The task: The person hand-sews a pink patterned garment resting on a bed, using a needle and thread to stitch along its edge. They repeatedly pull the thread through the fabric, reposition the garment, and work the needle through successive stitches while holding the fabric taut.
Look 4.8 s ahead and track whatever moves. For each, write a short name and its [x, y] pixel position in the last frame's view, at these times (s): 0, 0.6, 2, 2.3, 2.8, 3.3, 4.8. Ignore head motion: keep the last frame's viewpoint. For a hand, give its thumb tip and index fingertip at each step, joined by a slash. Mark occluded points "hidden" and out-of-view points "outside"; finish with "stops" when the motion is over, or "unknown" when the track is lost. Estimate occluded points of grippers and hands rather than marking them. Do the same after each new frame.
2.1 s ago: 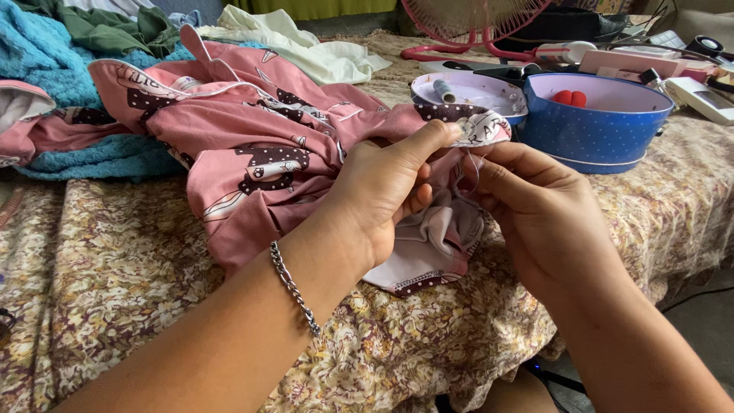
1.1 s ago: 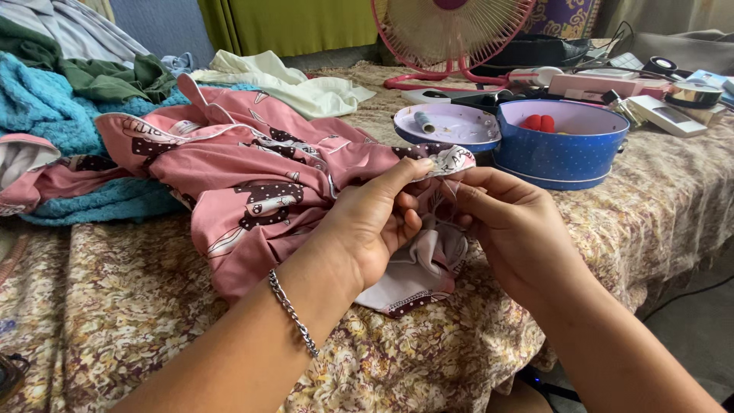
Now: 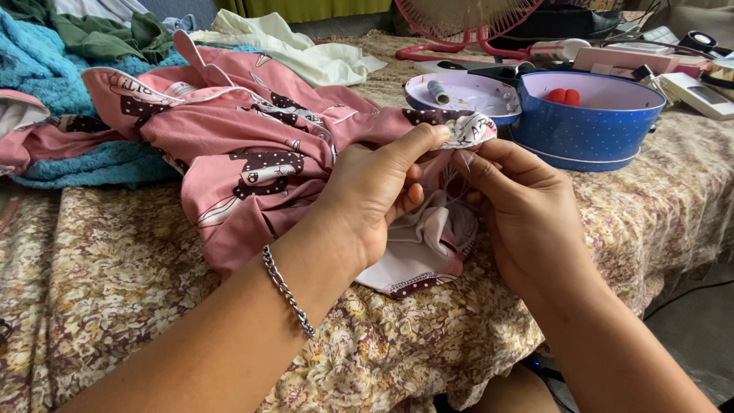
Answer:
pink patterned garment: [287, 156] [287, 158] [283, 154] [284, 155] [285, 155] [283, 156] [313, 171]
sewing needle with white thread: [466, 159] [470, 159] hidden [462, 153] [467, 157] [459, 147] [557, 101]
left hand: [438, 131]/[426, 154] [444, 136]/[433, 155] [441, 132]/[429, 146] [439, 127]/[429, 144] [446, 128]/[438, 141] [446, 122]/[431, 132] [446, 110]/[436, 113]
right hand: [469, 159]/[460, 151] [473, 158]/[467, 150] [484, 152]/[485, 139] [476, 158]/[468, 146] [479, 157]/[467, 147] [474, 138]/[464, 136] [560, 123]/[557, 113]

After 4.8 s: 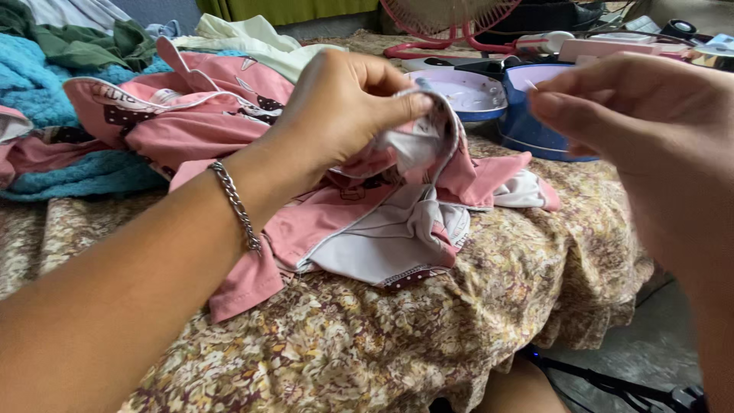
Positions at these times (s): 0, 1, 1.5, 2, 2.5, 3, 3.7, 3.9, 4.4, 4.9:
pink patterned garment: [292, 172] [275, 162] [278, 155] [261, 159] [267, 156] [267, 155] [266, 158] [263, 161] [264, 154] [263, 155]
sewing needle with white thread: [531, 86] hidden hidden [414, 138] [413, 141] [415, 141] [412, 148] [413, 149] [425, 138] [424, 142]
left hand: [423, 102]/[413, 106] [406, 125]/[400, 139] [399, 131]/[391, 139] [399, 131]/[395, 135] [402, 133]/[397, 135] [402, 134]/[397, 140] [405, 140]/[391, 142] [404, 143]/[387, 136] [416, 141]/[389, 138] [405, 132]/[397, 134]
right hand: [535, 108]/[532, 99] [703, 20]/[679, 17] [663, 84]/[639, 79] [422, 138]/[427, 139] [420, 141]/[428, 145] [427, 141]/[430, 150] [425, 148]/[430, 156] [421, 148]/[429, 145] [439, 143]/[439, 145] [443, 143]/[445, 144]

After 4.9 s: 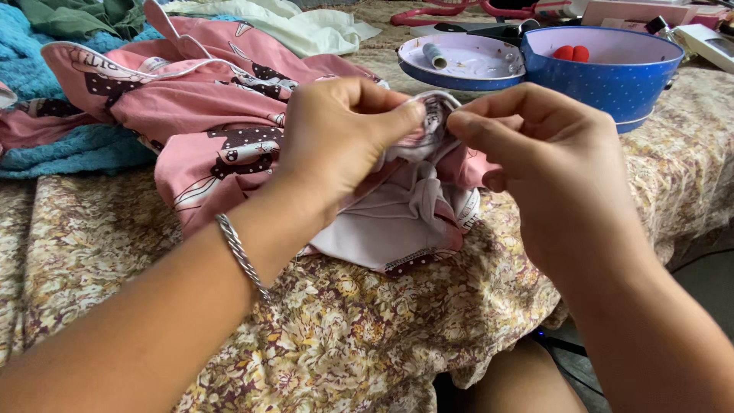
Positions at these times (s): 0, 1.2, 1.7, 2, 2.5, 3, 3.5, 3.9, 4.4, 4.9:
sewing needle with white thread: [445, 119] [436, 125] [456, 128] [448, 135] [476, 146] [465, 119] [564, 119] [434, 131] [434, 170] [529, 120]
left hand: [423, 107]/[414, 110] [430, 117]/[418, 120] [410, 100]/[402, 116] [423, 107]/[418, 126] [443, 122]/[435, 134] [447, 119]/[434, 126] [426, 122]/[418, 129] [446, 120]/[441, 134] [446, 116]/[443, 127] [422, 101]/[426, 115]
right hand: [466, 120]/[467, 122] [459, 126]/[451, 125] [483, 125]/[469, 131] [452, 136]/[449, 129] [487, 141]/[461, 152] [476, 122]/[465, 128] [597, 112]/[578, 126] [454, 143]/[445, 169] [451, 162]/[441, 187] [555, 136]/[541, 138]

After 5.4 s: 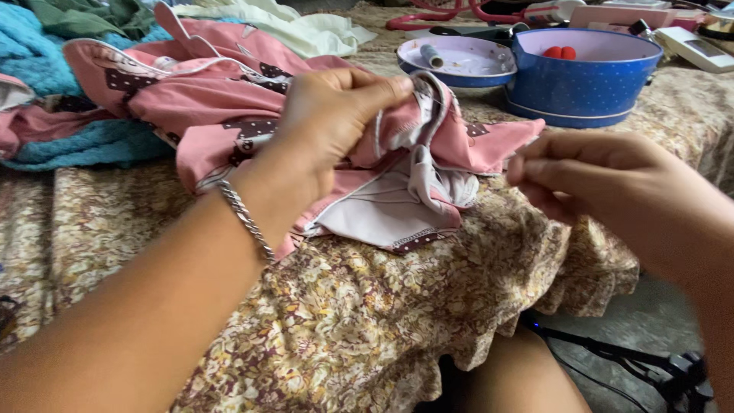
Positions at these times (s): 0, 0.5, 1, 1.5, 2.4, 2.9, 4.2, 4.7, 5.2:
pink patterned garment: [273, 122] [279, 128] [286, 122] [287, 125] [286, 125] [280, 124] [289, 127] [285, 131] [279, 131]
sewing needle with white thread: [507, 168] [440, 101] [484, 117] [507, 118] [421, 158] [483, 132] [725, 103] outside outside
left hand: [406, 89]/[402, 96] [432, 91]/[427, 100] [434, 109]/[425, 115] [434, 107]/[423, 121] [442, 108]/[430, 123] [428, 106]/[417, 121] [413, 103]/[405, 113] [393, 99]/[384, 111] [375, 103]/[372, 114]
right hand: [531, 161]/[514, 169] [446, 101]/[455, 94] [507, 109]/[487, 128] [539, 115]/[507, 127] [453, 161]/[451, 183] [499, 133]/[480, 150] outside outside outside

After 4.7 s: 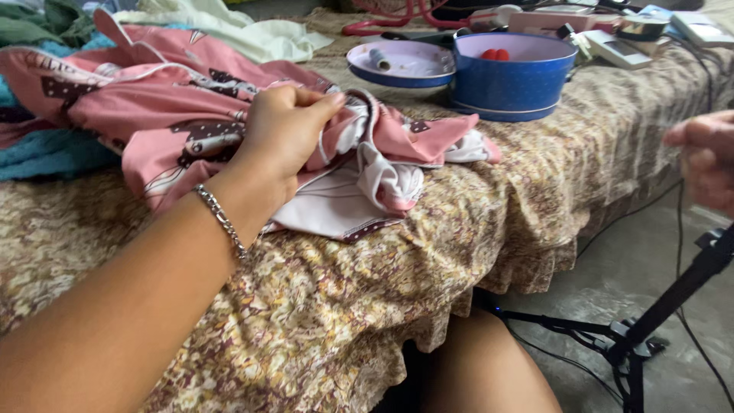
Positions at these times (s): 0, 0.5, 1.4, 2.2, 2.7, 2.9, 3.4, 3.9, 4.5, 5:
pink patterned garment: [235, 128] [229, 128] [228, 123] [221, 122] [223, 122] [223, 123] [225, 125] [222, 123] [230, 122] [230, 120]
sewing needle with white thread: [665, 138] outside [519, 64] [381, 115] [379, 120] [378, 120] [381, 122] [389, 121] [391, 120] [400, 118]
left hand: [341, 95]/[334, 107] [324, 100]/[323, 110] [356, 115]/[357, 112] [368, 111]/[369, 109] [367, 107]/[366, 111] [365, 106]/[364, 109] [368, 109]/[363, 115] [372, 119]/[356, 112] [381, 108]/[373, 106] [386, 116]/[372, 105]
right hand: [694, 130]/[671, 147] outside [540, 74]/[520, 88] [396, 115]/[395, 117] [387, 118]/[391, 122] [385, 117]/[389, 122] [388, 118]/[392, 122] [395, 122]/[397, 126] [407, 118]/[400, 126] [415, 123]/[403, 125]

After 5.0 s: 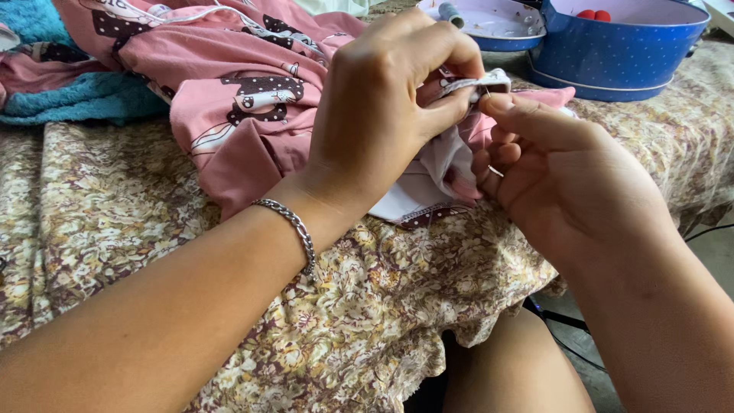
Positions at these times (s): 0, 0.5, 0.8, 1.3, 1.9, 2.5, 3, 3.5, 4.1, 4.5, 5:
pink patterned garment: [287, 80] [289, 79] [285, 82] [285, 80] [284, 79] [284, 81] [287, 80] [286, 84] [285, 85] [283, 83] [272, 90]
sewing needle with white thread: [486, 92] [488, 87] [483, 98] [482, 102] [481, 108] [491, 89] [502, 98] [489, 107] hidden hidden hidden
left hand: [474, 87]/[463, 71] [478, 82]/[465, 54] [469, 86]/[467, 86] [461, 79]/[460, 94] [466, 83]/[468, 86] [498, 67]/[487, 62] [507, 73]/[499, 49] [504, 73]/[496, 55] [504, 90]/[502, 66] [492, 94]/[489, 72] [495, 104]/[455, 168]
right hand: [505, 99]/[489, 100] [510, 92]/[504, 93] [508, 98]/[506, 102] [505, 99]/[509, 106] [504, 113]/[497, 110] [511, 86]/[497, 91] [528, 87]/[506, 89] [519, 105]/[498, 100] [511, 94]/[512, 91] [493, 104]/[485, 103] [519, 111]/[509, 114]

